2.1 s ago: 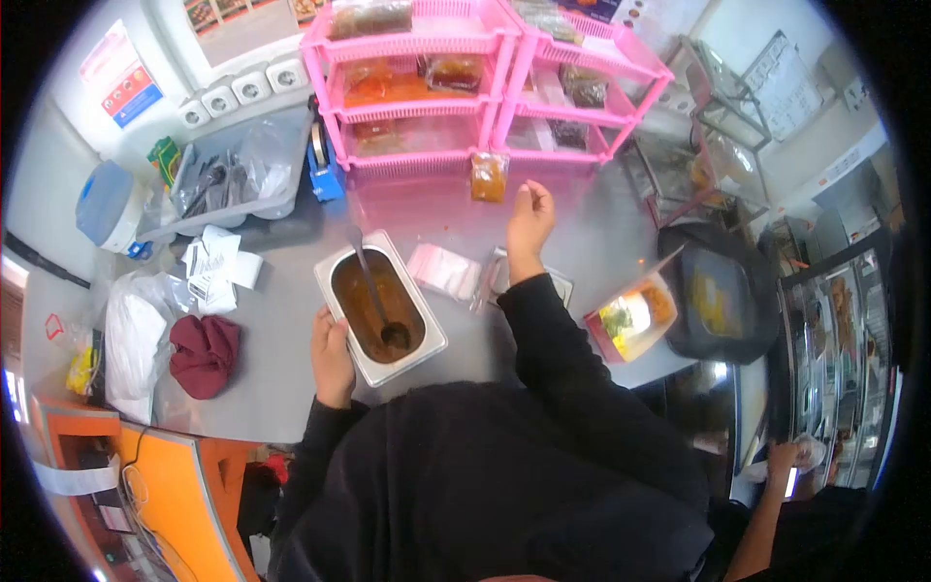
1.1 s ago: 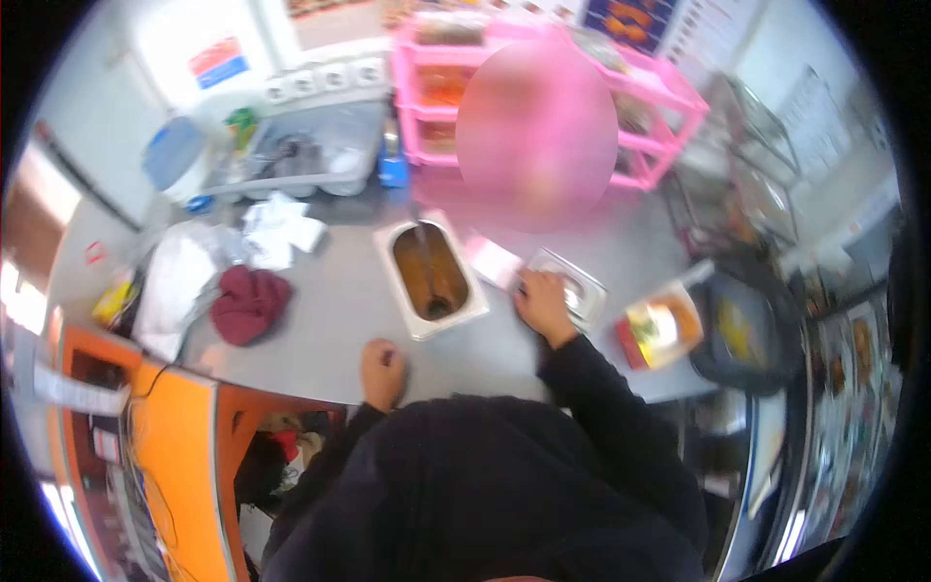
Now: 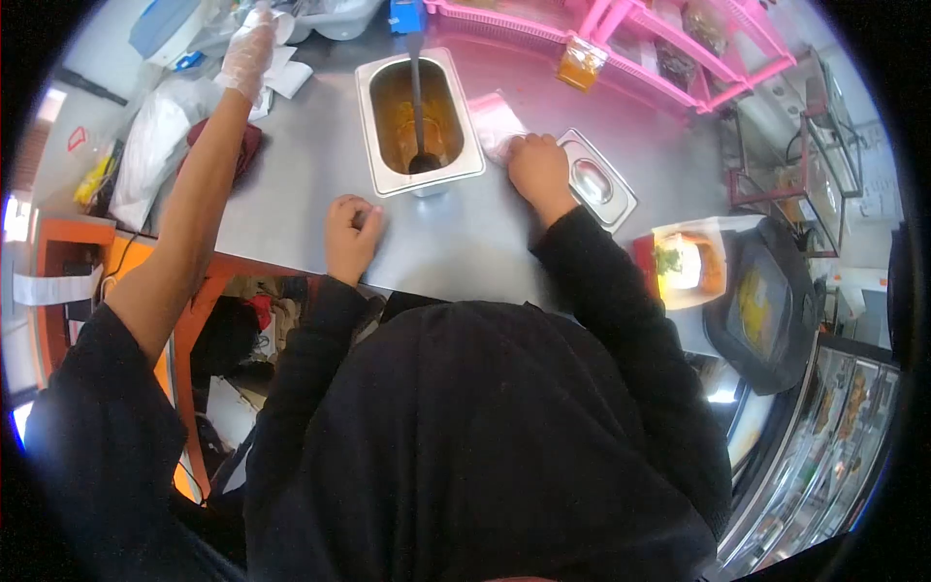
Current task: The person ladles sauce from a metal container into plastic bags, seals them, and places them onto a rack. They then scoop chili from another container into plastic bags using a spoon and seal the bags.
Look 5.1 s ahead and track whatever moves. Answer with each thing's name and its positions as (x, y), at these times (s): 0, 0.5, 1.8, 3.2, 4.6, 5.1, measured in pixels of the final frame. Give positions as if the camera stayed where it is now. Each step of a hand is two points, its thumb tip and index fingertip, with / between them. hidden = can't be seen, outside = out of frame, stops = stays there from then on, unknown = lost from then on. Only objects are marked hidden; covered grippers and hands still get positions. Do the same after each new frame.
dark long-handled ladle: (419, 111) (419, 111) (419, 111) (419, 111) (484, 135) (510, 48)
small clear zip bag: hidden hidden (521, 274) (294, 226) (306, 127) (353, 90)
pack of empty zip bags: (498, 127) (505, 118) (513, 153) stops
left hand: (376, 210)/(369, 212) (462, 514)/(487, 504) (514, 305)/(495, 297) (297, 267)/(326, 208) (335, 156)/(317, 90) (376, 122)/(363, 56)
right hand: (517, 153)/(519, 152) (547, 142)/(550, 142) (525, 292)/(532, 292) (417, 55)/(444, 32) (548, 82)/(526, 98) outside

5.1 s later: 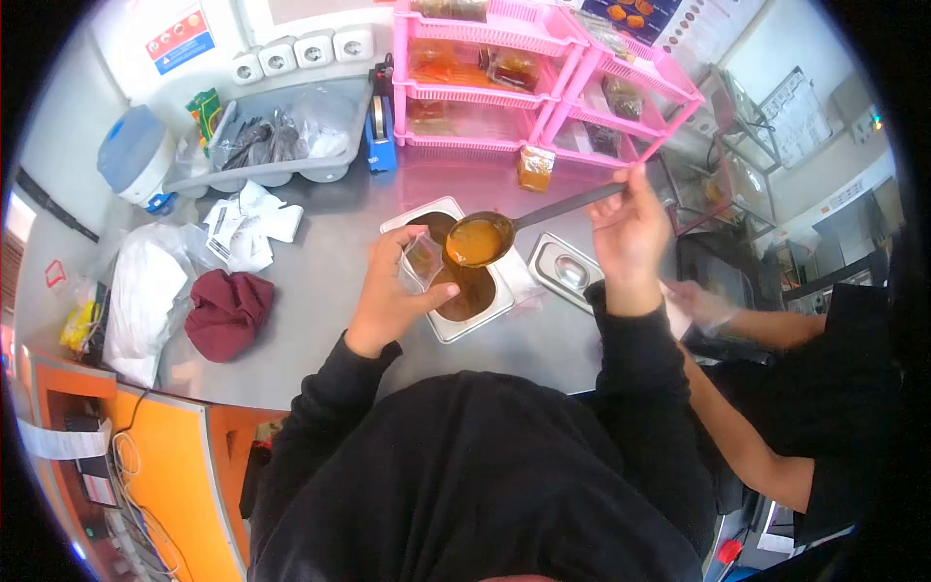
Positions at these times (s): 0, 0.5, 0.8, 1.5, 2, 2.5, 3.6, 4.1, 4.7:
dark long-handled ladle: (538, 215) (538, 229) (539, 279) (542, 305) (563, 208) (459, 271) (560, 195) (576, 228) (580, 294)
small clear zip bag: (420, 263) (426, 271) (424, 269) (421, 272) (429, 261) (374, 262) (426, 261) (437, 268) (429, 270)
left hand: (448, 290)/(421, 230) (455, 287)/(439, 240) (448, 285)/(440, 240) (439, 293)/(441, 243) (449, 284)/(447, 230) (342, 254)/(378, 207) (443, 284)/(447, 235) (449, 295)/(458, 249) (444, 289)/(453, 246)
right hand: (645, 167)/(618, 178) (669, 206)/(623, 200) (669, 363)/(624, 306) (668, 420)/(639, 349) (704, 227)/(670, 208) (466, 279)/(464, 273) (683, 150)/(648, 155) (713, 230)/(661, 207) (713, 393)/(675, 324)

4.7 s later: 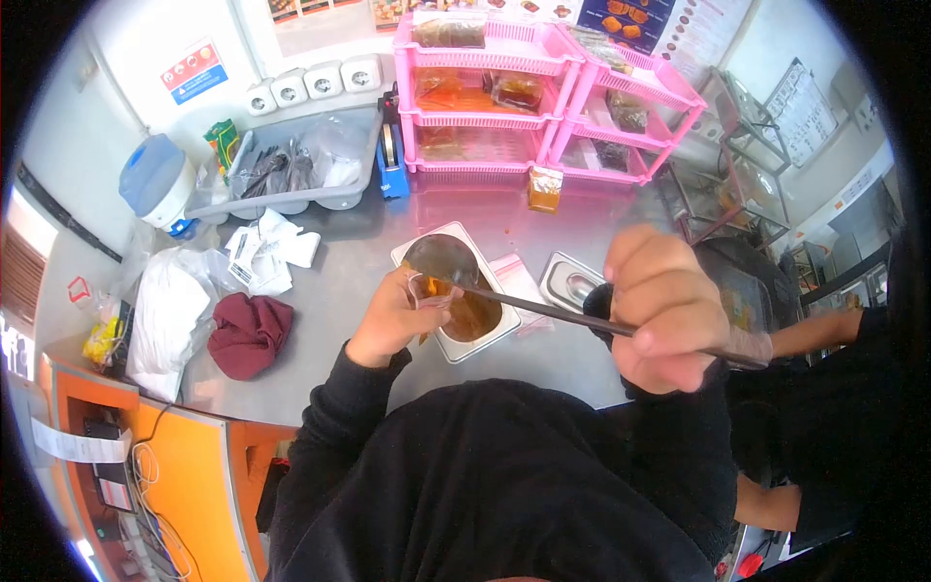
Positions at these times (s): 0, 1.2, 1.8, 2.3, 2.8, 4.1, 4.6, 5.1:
dark long-handled ladle: (560, 313) (554, 246) (524, 247) (468, 284) (522, 255) (526, 386) (565, 264) (482, 291)
small clear zip bag: (431, 294) (427, 299) (359, 276) (349, 287) (376, 299) (426, 306) (421, 292) (364, 354)
left hand: (444, 312)/(453, 271) (432, 315)/(447, 260) (324, 273)/(351, 223) (307, 290)/(339, 232) (354, 305)/(383, 244) (422, 313)/(458, 253) (412, 301)/(451, 239) (372, 344)/(385, 321)
right hand: (682, 409)/(637, 340) (668, 247)/(633, 234) (564, 234)/(547, 236) (468, 288)/(467, 279) (589, 215)/(573, 225) (574, 485)/(571, 439) (702, 292)/(668, 270) (486, 286)/(487, 280)

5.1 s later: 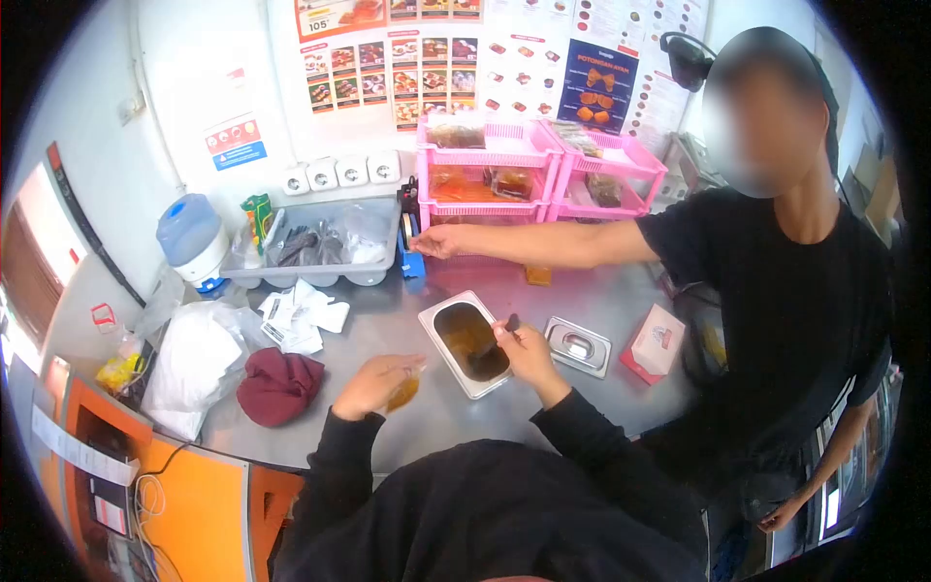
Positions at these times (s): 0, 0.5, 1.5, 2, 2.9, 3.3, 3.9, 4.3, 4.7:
dark long-handled ladle: (495, 339) (496, 369) stops
small clear zip bag: (403, 386) (419, 395) (413, 422) (410, 388) (478, 315) (560, 268) (538, 270) stops
left hand: (410, 376)/(420, 360) (414, 382)/(412, 385) (407, 415)/(405, 415) (394, 374)/(388, 372) (365, 300)/(368, 309) (391, 362)/(381, 355) (409, 357)/(389, 343) stops
right hand: (498, 333)/(498, 330) (433, 392)/(431, 385) (417, 416)/(417, 415) (424, 382)/(427, 382) (501, 281)/(491, 286) (562, 249)/(564, 257) (547, 262)/(548, 261) stops

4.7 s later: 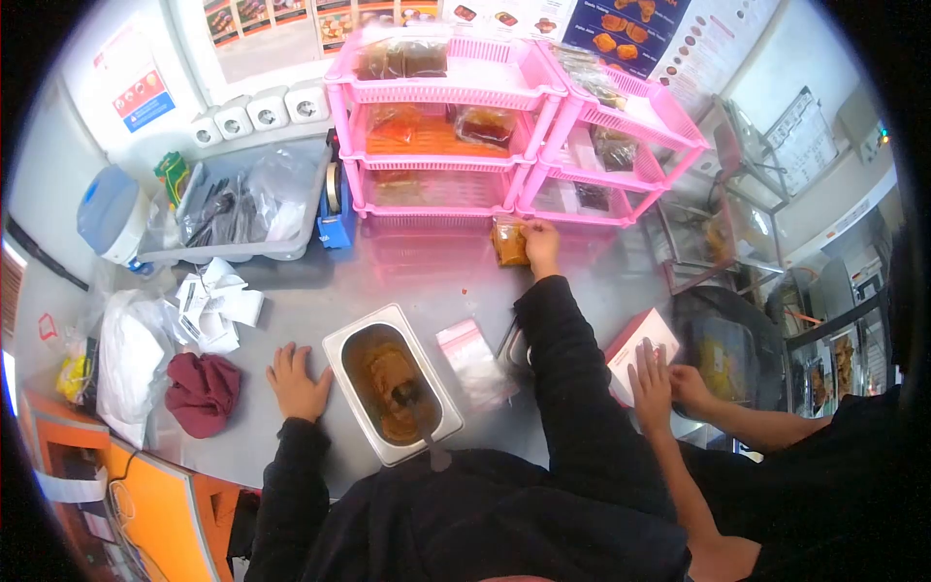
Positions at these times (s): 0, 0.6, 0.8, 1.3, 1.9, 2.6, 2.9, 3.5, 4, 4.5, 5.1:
small clear zip bag: (509, 242) (505, 242) (505, 242) (506, 241) (502, 240) (460, 201) (459, 189) (466, 179) hidden hidden (480, 184)
small clear zip bag: (506, 239) (502, 239) (502, 239) (504, 237) (500, 236) (455, 199) (453, 187) (461, 179) hidden hidden (480, 180)
right hand: (521, 226)/(524, 226) (513, 227)/(515, 221) (511, 227)/(512, 222) (518, 226)/(519, 223) (519, 223)/(521, 222) (476, 186)/(477, 185) (470, 167)/(470, 165) (467, 154)/(472, 146) (457, 162)/(466, 147) (451, 164)/(456, 147) (452, 326)/(467, 295)

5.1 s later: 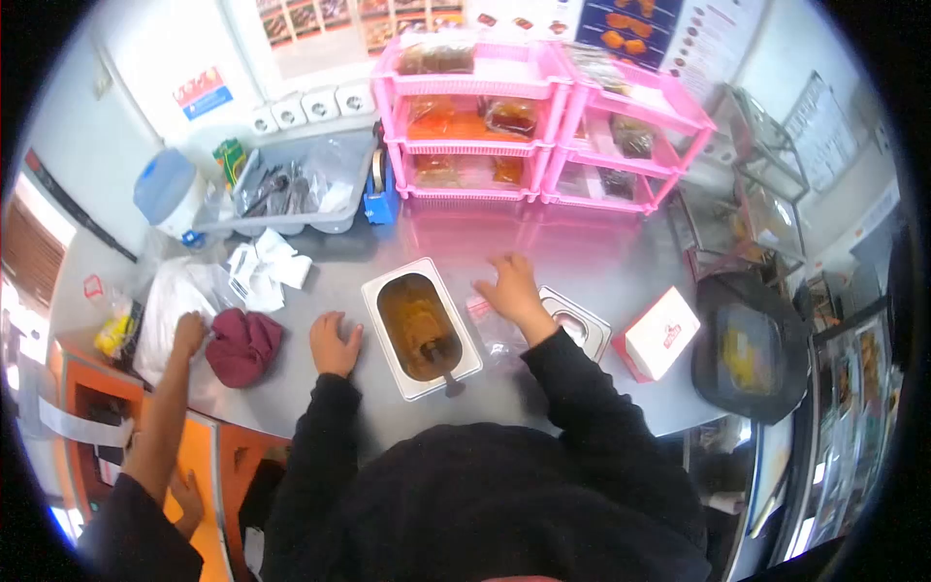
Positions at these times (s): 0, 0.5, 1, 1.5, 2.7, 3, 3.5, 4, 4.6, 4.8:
metal sauce container: (420, 327) (421, 326) (423, 327) (424, 338) (478, 399) (479, 393) (479, 393) (479, 393) (489, 414) (533, 424)
dark long-handled ladle: (441, 367) (441, 367) (441, 367) (441, 367) (422, 408) (429, 419) (440, 413) (519, 289) stops
metal container lid: (572, 324) (571, 336) (573, 367) (611, 317) (486, 397) (487, 379) (529, 383) (481, 401) (496, 424) (545, 436)
left hand: (357, 328)/(341, 315) (360, 349)/(385, 346) (388, 341)/(398, 343) (387, 343)/(398, 346) (438, 379)/(461, 385) (402, 391)/(415, 400) (431, 432)/(430, 422) (446, 310)/(443, 288) (471, 405)/(480, 398) (511, 421)/(521, 410)
right hand: (478, 283)/(492, 258) (537, 357)/(558, 311) (557, 386)/(551, 343) (616, 317)/(620, 296) (508, 392)/(535, 359) (518, 375)/(538, 345) (560, 386)/(579, 359) (510, 403)/(539, 368) (510, 425)/(534, 398) (556, 426)/(560, 407)

